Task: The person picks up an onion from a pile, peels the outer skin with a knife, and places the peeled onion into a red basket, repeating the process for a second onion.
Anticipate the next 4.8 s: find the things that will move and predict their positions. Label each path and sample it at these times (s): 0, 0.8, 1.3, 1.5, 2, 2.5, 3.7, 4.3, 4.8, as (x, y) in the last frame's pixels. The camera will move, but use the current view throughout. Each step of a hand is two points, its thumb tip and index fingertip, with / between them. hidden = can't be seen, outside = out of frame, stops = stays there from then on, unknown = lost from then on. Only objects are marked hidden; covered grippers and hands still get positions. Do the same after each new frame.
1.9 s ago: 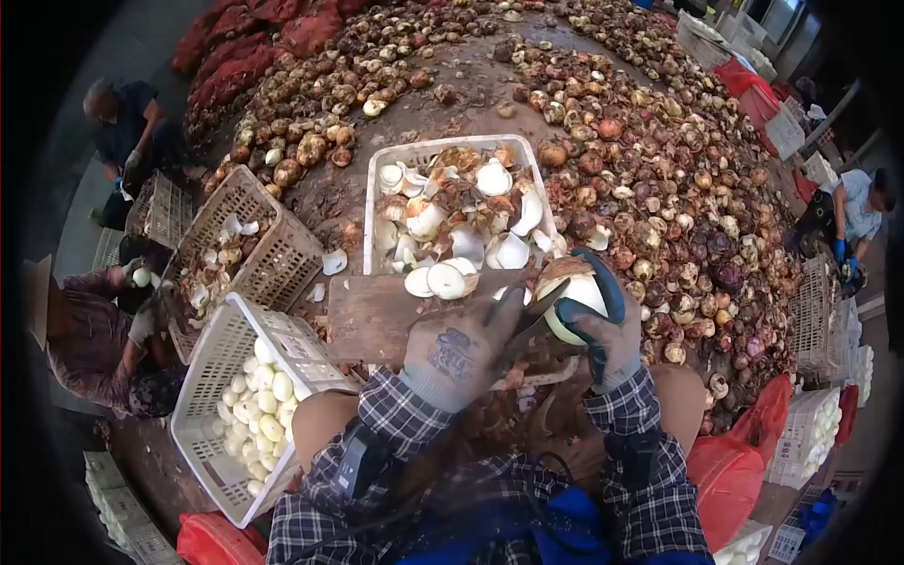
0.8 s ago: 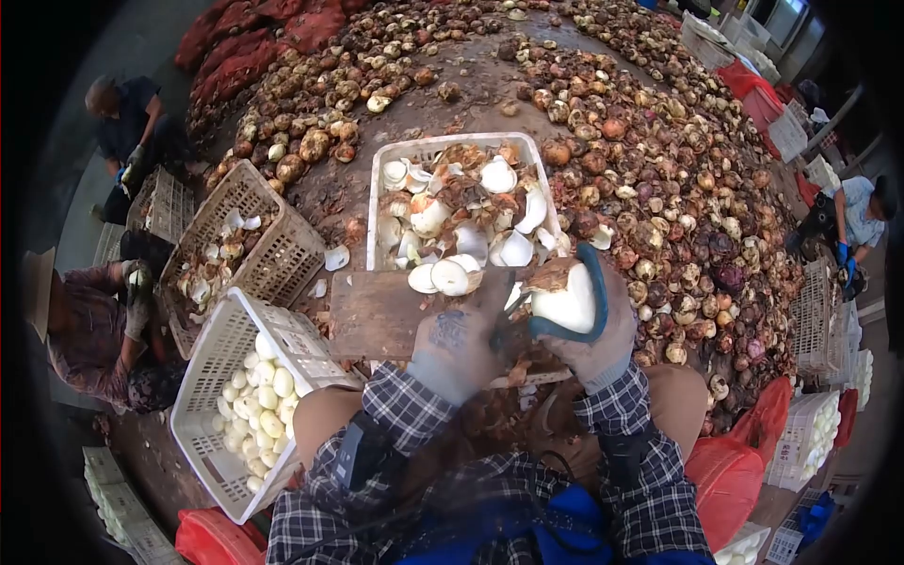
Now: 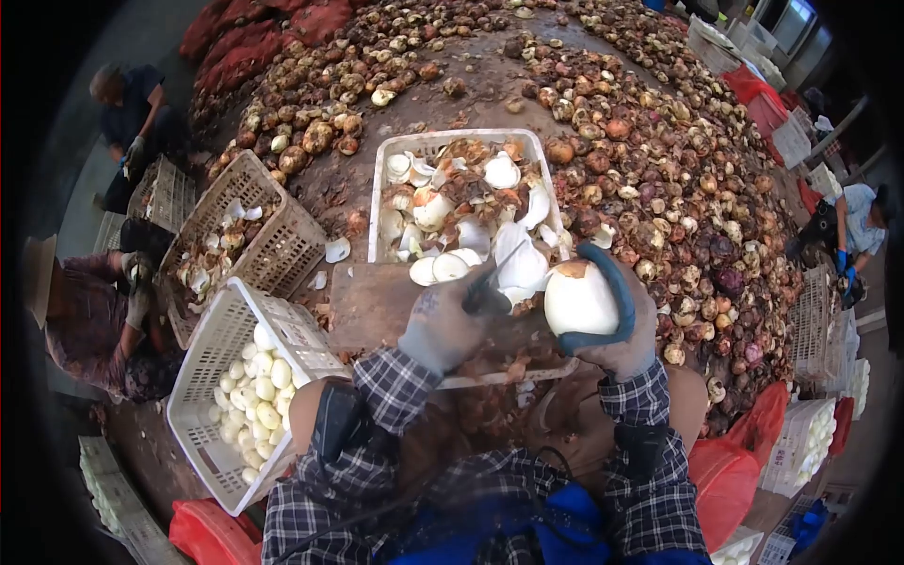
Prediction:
large white peeled onion: (581, 301) (583, 304) (575, 310) (567, 316) (690, 293) (724, 500) hidden hidden hidden
large onion with brown blemishes: hidden hidden hidden hidden hidden hidden (641, 359) (657, 286) (549, 312)
knife with wooden handle: (484, 282) (512, 322) (503, 319) (485, 298) (479, 281) (476, 300) (459, 290) (489, 268) (480, 326)
left hand: (495, 310)/(496, 264) (488, 344)/(499, 291) (489, 339)/(492, 299) (482, 320)/(479, 295) (488, 285)/(486, 276) (493, 297)/(489, 305) (479, 301)/(467, 291) (512, 262)/(495, 251) (499, 341)/(494, 311)
right hand: (559, 337)/(594, 247) (572, 346)/(586, 253) (551, 357)/(583, 255) (543, 354)/(581, 255) (746, 303)/(694, 250) (740, 492)/(731, 497) (654, 351)/(646, 350) (674, 303)/(654, 255) (545, 339)/(550, 278)

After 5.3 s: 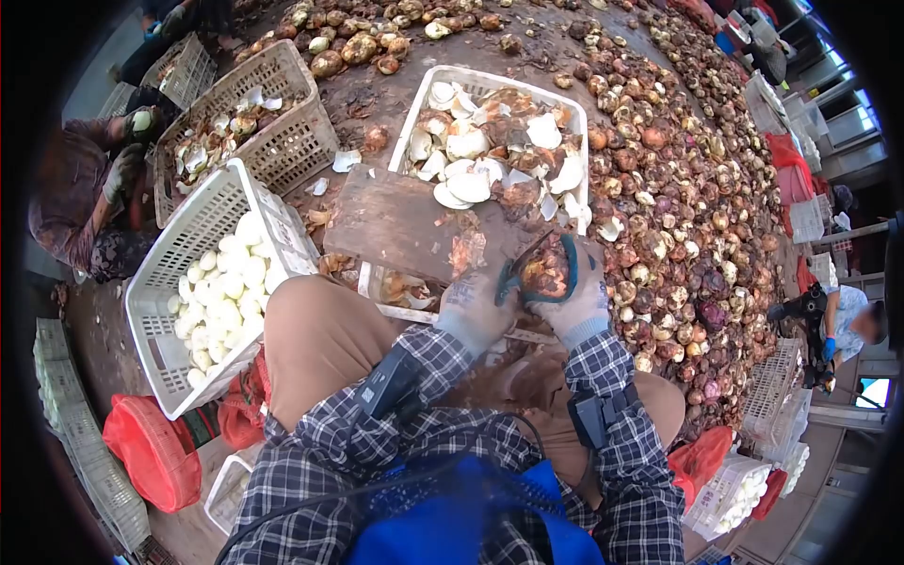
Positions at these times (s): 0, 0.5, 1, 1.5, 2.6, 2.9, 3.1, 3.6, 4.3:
large onion with brown blemishes: (545, 268) (542, 262) (537, 264) (563, 275) (550, 263) (550, 263) (551, 263) (553, 258) (550, 265)
knife with wooden handle: (508, 278) (513, 283) (508, 272) hidden (522, 295) (525, 293) (526, 287) (528, 281) (518, 284)
left hand: (514, 293)/(503, 253) (507, 308)/(503, 283) (509, 308)/(499, 268) (507, 313)/(488, 293) (516, 319)/(509, 293) (513, 313)/(510, 289) (512, 308)/(508, 284) (518, 302)/(509, 283) (509, 308)/(499, 286)
right hand: (531, 295)/(570, 238) (526, 291)/(572, 239) (519, 298)/(572, 238) (557, 283)/(574, 264) (580, 247)/(569, 236) (579, 247)/(567, 237) (572, 248)/(565, 233) (572, 243)/(565, 231) (536, 290)/(575, 231)

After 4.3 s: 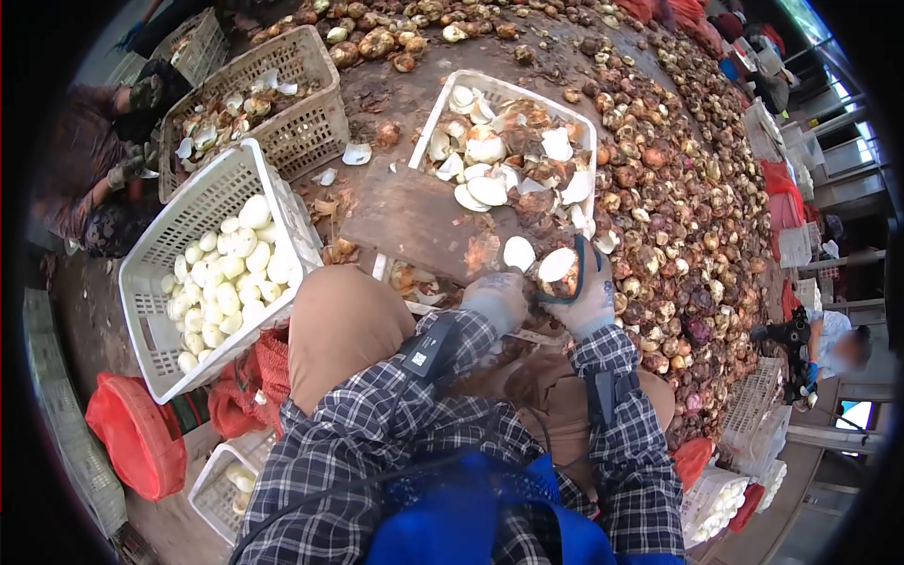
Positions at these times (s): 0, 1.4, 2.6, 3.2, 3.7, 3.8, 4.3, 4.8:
large onion with brown blemishes: (561, 271) (626, 251) (691, 264) (699, 259) (689, 256) (686, 254) (670, 250) (671, 249)
knife with wooden handle: (528, 287) (588, 200) (621, 285) (628, 280) (615, 292) (628, 285) (628, 274) (631, 277)
left hand: (519, 308)/(509, 288) (611, 229)/(607, 206) (605, 303)/(633, 277) (601, 304)/(632, 271) (592, 313)/(619, 274) (598, 308)/(627, 265) (592, 278)/(626, 239) (594, 280)/(629, 241)
right hand: (546, 293)/(586, 241) (657, 257)/(636, 232) (705, 282)/(700, 232) (696, 304)/(714, 225) (720, 291)/(703, 253) (722, 281)/(700, 242) (708, 273)/(690, 235) (703, 269)/(687, 232)

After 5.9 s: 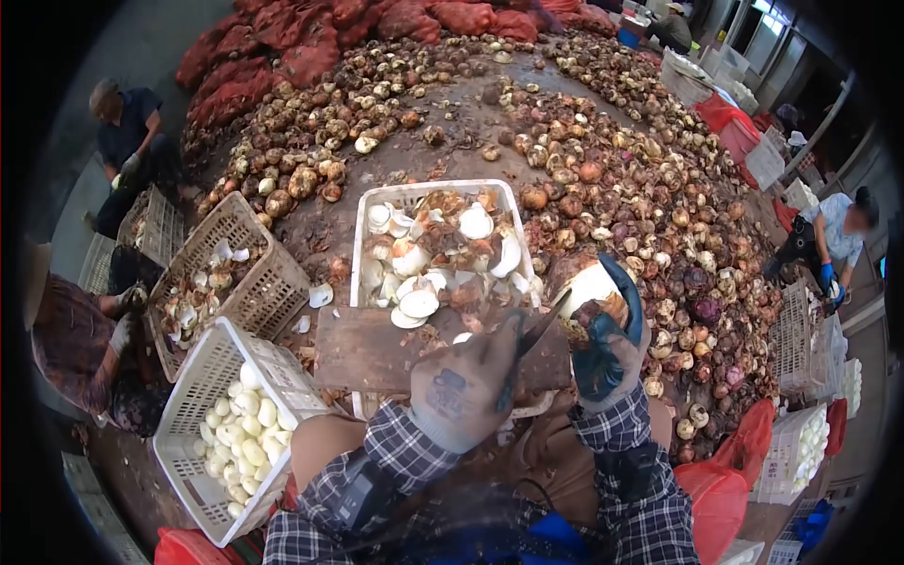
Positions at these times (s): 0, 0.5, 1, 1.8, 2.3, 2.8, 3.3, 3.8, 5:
large onion with brown blemishes: (593, 299) (584, 296) (579, 303) (511, 308) (545, 314) (578, 300) (556, 306) (552, 309) (561, 298)
knife with wooden handle: (528, 336) (505, 332) (473, 326) (459, 331) (457, 310) (512, 341) (509, 344) (494, 336) (519, 350)
left hand: (503, 383)/(513, 310) (491, 365)/(505, 302) (479, 351)/(490, 316) (460, 316)/(469, 294) (485, 321)/(470, 307) (491, 372)/(504, 311) (472, 363)/(492, 308) (470, 350)/(476, 294) (494, 373)/(502, 316)
right hand: (607, 330)/(611, 267) (550, 350)/(618, 255) (585, 330)/(593, 265) (543, 339)/(546, 271) (585, 321)/(559, 287) (603, 318)/(591, 280) (557, 335)/(576, 267) (545, 336)/(571, 275) (591, 316)/(576, 292)

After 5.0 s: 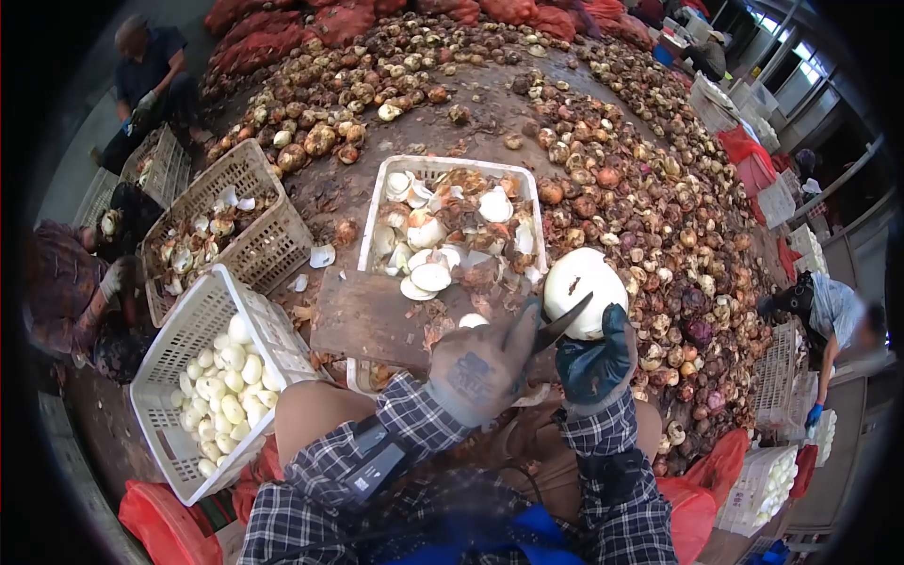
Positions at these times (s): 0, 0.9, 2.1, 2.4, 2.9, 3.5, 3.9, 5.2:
large onion with brown blemishes: (585, 292) (540, 315) (567, 302) (580, 304) (541, 320) (552, 311) (556, 313) (567, 319)
knife with wooden handle: (541, 336) (496, 291) (494, 312) (486, 315) (495, 294) (481, 312) (504, 309) (468, 300)
left hand: (511, 357)/(529, 300) (512, 313)/(494, 271) (507, 335)/(505, 288) (506, 341)/(509, 320) (527, 328)/(511, 270) (506, 323)/(505, 286) (521, 336)/(512, 280) (487, 321)/(482, 284)
right hand: (613, 314)/(598, 289) (558, 345)/(546, 281) (563, 346)/(590, 258) (620, 312)/(590, 276) (578, 305)/(549, 287) (603, 304)/(556, 273) (583, 312)/(559, 283) (619, 318)/(561, 278)

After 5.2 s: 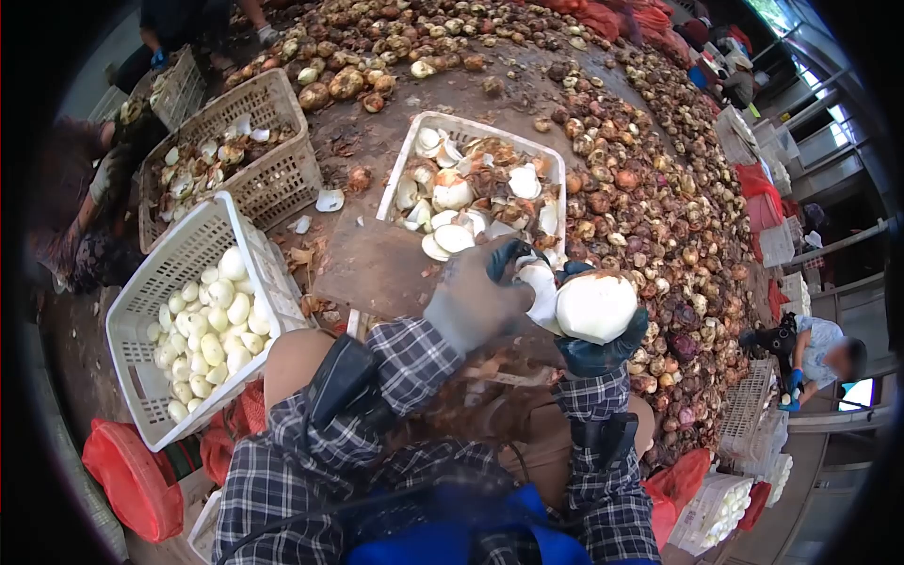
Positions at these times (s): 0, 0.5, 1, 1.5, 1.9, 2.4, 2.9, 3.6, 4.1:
large onion with brown blemishes: (596, 307) (599, 305) (605, 313) (585, 303) (585, 306) (603, 295) (583, 294) (570, 298) (567, 304)
knife with wooden handle: (511, 268) (547, 314) (527, 285) (513, 281) (529, 287) (525, 280) (525, 282) (540, 281) (528, 286)
left hand: (529, 293)/(528, 256) (513, 327)/(548, 263) (532, 311)/(528, 260) (546, 307)/(544, 280) (551, 317)/(545, 284) (573, 313)/(551, 254) (550, 310)/(529, 259) (546, 320)/(535, 262) (532, 324)/(537, 277)
right hand: (647, 315)/(595, 266) (642, 307)/(600, 267) (652, 320)/(599, 263) (639, 306)/(610, 258) (584, 313)/(604, 268) (638, 297)/(615, 260) (611, 294)/(601, 266) (597, 295)/(579, 270) (573, 306)/(574, 275)

